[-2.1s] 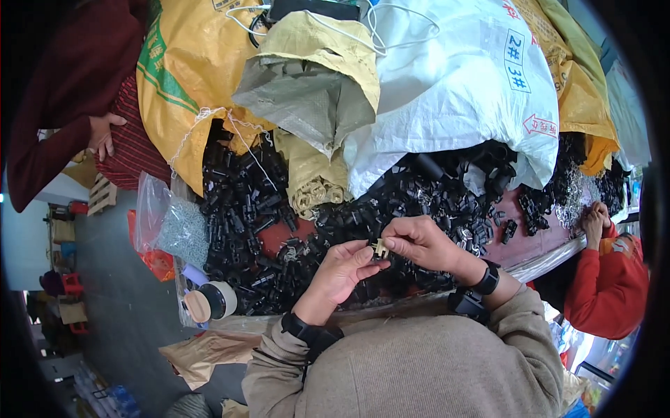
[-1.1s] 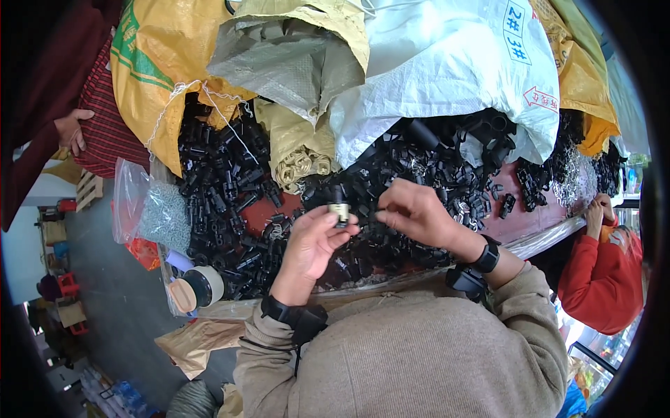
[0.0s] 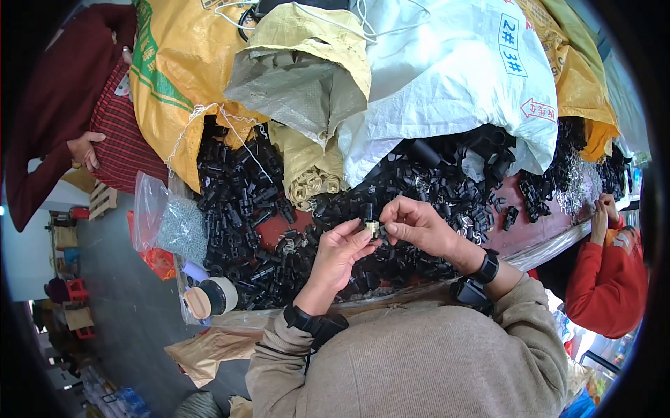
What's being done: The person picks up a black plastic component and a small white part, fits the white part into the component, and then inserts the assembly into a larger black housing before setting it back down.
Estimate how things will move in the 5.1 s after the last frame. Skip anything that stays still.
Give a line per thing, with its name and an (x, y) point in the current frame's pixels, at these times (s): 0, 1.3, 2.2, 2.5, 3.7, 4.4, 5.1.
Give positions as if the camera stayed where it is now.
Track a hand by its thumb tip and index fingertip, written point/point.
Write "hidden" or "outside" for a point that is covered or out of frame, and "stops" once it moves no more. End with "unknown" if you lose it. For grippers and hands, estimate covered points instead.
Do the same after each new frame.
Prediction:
black plastic component: (371, 220) (372, 219) (380, 228) (387, 234) (386, 239) (385, 243) (379, 229)
small cream-white part: (372, 228) (374, 228) (382, 232) (387, 239) (383, 236) (383, 242) hidden
larger black cylindrical housing: (425, 153) hidden (413, 217) (420, 211) (411, 237) (407, 241) (398, 232)
left hand: (365, 232)/(367, 222) (364, 225)/(375, 221) (373, 226)/(384, 215) (377, 231)/(387, 220) (383, 237)/(387, 229) (386, 242)/(387, 233) (388, 240)/(375, 209)
right hand: (389, 228)/(386, 225) (425, 172)/(428, 144) (420, 223)/(414, 197) (426, 220)/(424, 176) (413, 253)/(403, 219) (408, 257)/(400, 227) (398, 255)/(392, 213)

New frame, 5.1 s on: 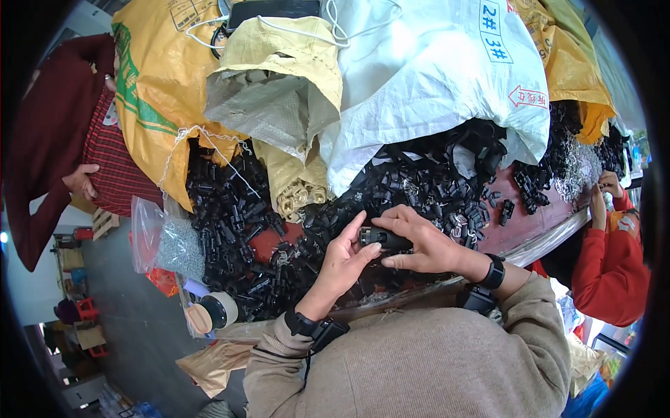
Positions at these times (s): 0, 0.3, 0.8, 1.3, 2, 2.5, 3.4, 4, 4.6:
larger black cylindrical housing: (386, 239) (396, 259) (500, 255) hidden hidden hidden hidden hidden hidden
black plastic component: hidden hidden hidden (268, 213) (294, 253) (342, 256) (389, 240) (389, 234) (381, 231)
left hand: (379, 247)/(364, 215) (387, 260)/(364, 210) (311, 249)/(296, 224) (273, 230)/(273, 215) (285, 254)/(295, 248) (365, 259)/(363, 249) (394, 245)/(391, 228) (406, 239)/(402, 234) (397, 229)/(394, 227)
right hand: (389, 262)/(379, 220) (402, 293)/(366, 245) (500, 262)/(493, 239) (518, 302)/(523, 295) (409, 239)/(407, 236) (406, 239)/(408, 236) (404, 234)/(407, 230) (408, 233)/(409, 238) (402, 238)/(404, 236)

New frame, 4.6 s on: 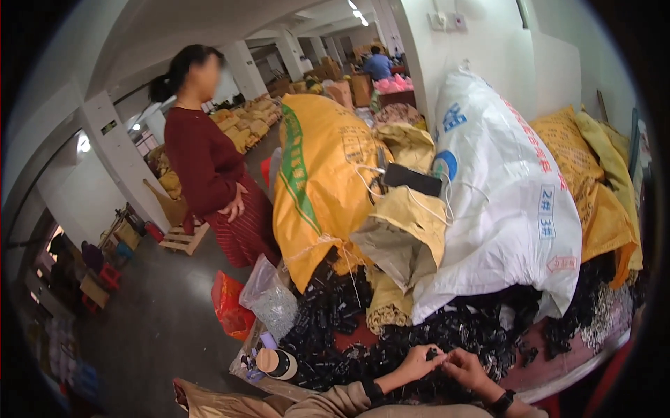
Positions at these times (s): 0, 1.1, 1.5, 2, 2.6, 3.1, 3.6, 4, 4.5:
black plastic component: (432, 355) (443, 358) (444, 358) (444, 356) (443, 363) (442, 363) (441, 363) (439, 368) (440, 368)
left hand: (444, 356)/(442, 355) (444, 365)/(444, 355) (448, 372)/(445, 365) (444, 349)/(451, 352) (442, 357)/(448, 357) (439, 364)/(444, 360) stops
right hand: (446, 363)/(448, 363) (449, 365)/(451, 369) (450, 363)/(452, 366) (458, 362)/(459, 363) (449, 366)/(451, 363) (445, 368)/(448, 366) (449, 370)/(449, 361) (446, 381)/(442, 369) (447, 382)/(443, 368)

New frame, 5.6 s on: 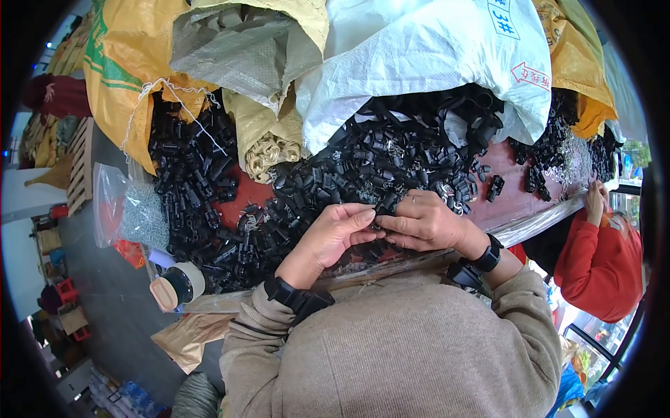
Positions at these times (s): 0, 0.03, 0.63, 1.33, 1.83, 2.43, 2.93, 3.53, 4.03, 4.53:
black plastic component: (377, 220) (377, 221) (378, 223) (366, 207) (368, 199) (374, 186) (379, 192) hidden hidden (373, 192)
left hand: (369, 213)/(379, 211) (369, 212)/(379, 210) (369, 214)/(377, 212) (357, 205)/(368, 201) (356, 197)/(367, 195) (364, 183)/(371, 181) (369, 189)/(379, 188) (359, 189)/(370, 195) (362, 194)/(377, 200) (357, 191)/(371, 182)
right hand: (392, 238)/(383, 222) (392, 239)/(383, 222) (393, 242)/(384, 223) (405, 153)/(407, 147) (394, 157)/(400, 147) (392, 173)/(392, 172) (389, 178)/(386, 165) (392, 205)/(390, 211) (388, 195)/(389, 200) (393, 193)/(391, 191)

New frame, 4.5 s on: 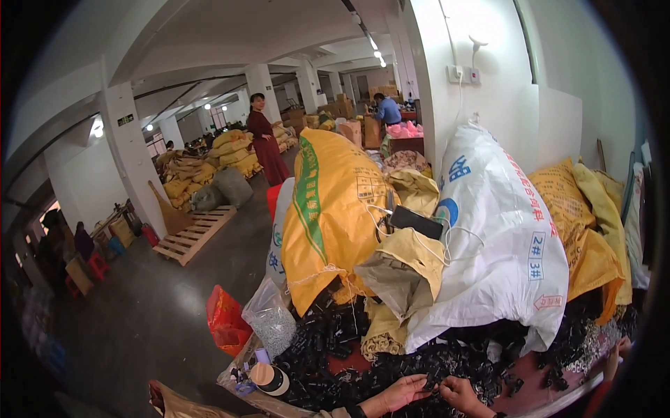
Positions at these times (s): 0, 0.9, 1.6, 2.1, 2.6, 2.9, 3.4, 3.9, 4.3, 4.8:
black plastic component: (431, 384) (428, 384) (429, 382) (429, 384) (432, 389) (431, 389) (428, 395) (382, 344) (389, 362) (414, 380)
small cream-white part: hidden hidden hidden hidden hidden hidden hidden hidden (405, 361) (415, 379)
left hand: (422, 381)/(432, 378) (420, 385)/(429, 383) (421, 385)/(430, 380) (419, 385)/(431, 384) (421, 390)/(429, 386) (423, 389)/(429, 388) (423, 395)/(430, 393) (379, 352)/(382, 348) (384, 367)/(390, 363) (406, 381)/(413, 378)
right hand: (443, 387)/(442, 387) (446, 380)/(445, 387) (444, 385)/(446, 387) (440, 388)/(442, 390) (437, 391)/(442, 389) (437, 391)/(441, 389) (431, 399)/(440, 394) (403, 368)/(404, 361) (410, 363)/(413, 362) (418, 375)/(422, 375)

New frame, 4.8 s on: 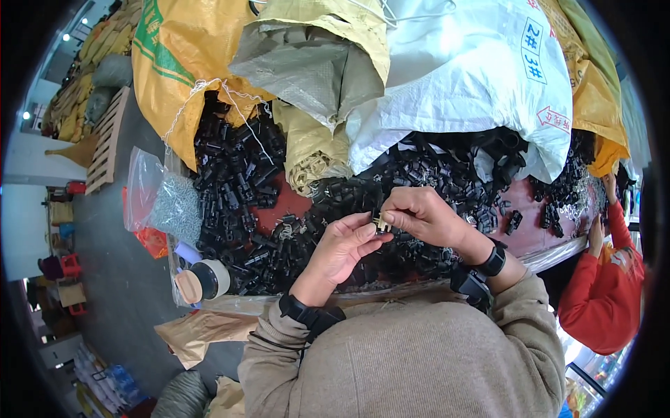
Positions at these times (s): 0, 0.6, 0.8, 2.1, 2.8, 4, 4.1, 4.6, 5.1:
black plastic component: (380, 220) (381, 220) (379, 220) (397, 214) (401, 218) (377, 229) (382, 231) (396, 226) (388, 220)
small cream-white part: (381, 223) (380, 226) (378, 226) (397, 220) (400, 221) (374, 231) (379, 232) (394, 233) (387, 225)
left hand: (368, 225)/(377, 214) (372, 229)/(380, 223) (373, 229)/(379, 224) (392, 224)/(396, 214) (393, 223)/(396, 212) (368, 218)/(380, 220) (376, 219)/(387, 220) (388, 227)/(396, 224) (381, 220)/(389, 214)
right hand: (385, 219)/(391, 217) (450, 188)/(455, 178) (447, 187)/(454, 176) (427, 213)/(419, 205) (412, 227)/(413, 218) (565, 255)/(561, 254) (566, 288)/(560, 285) (469, 233)/(472, 226) (454, 202)/(458, 191)

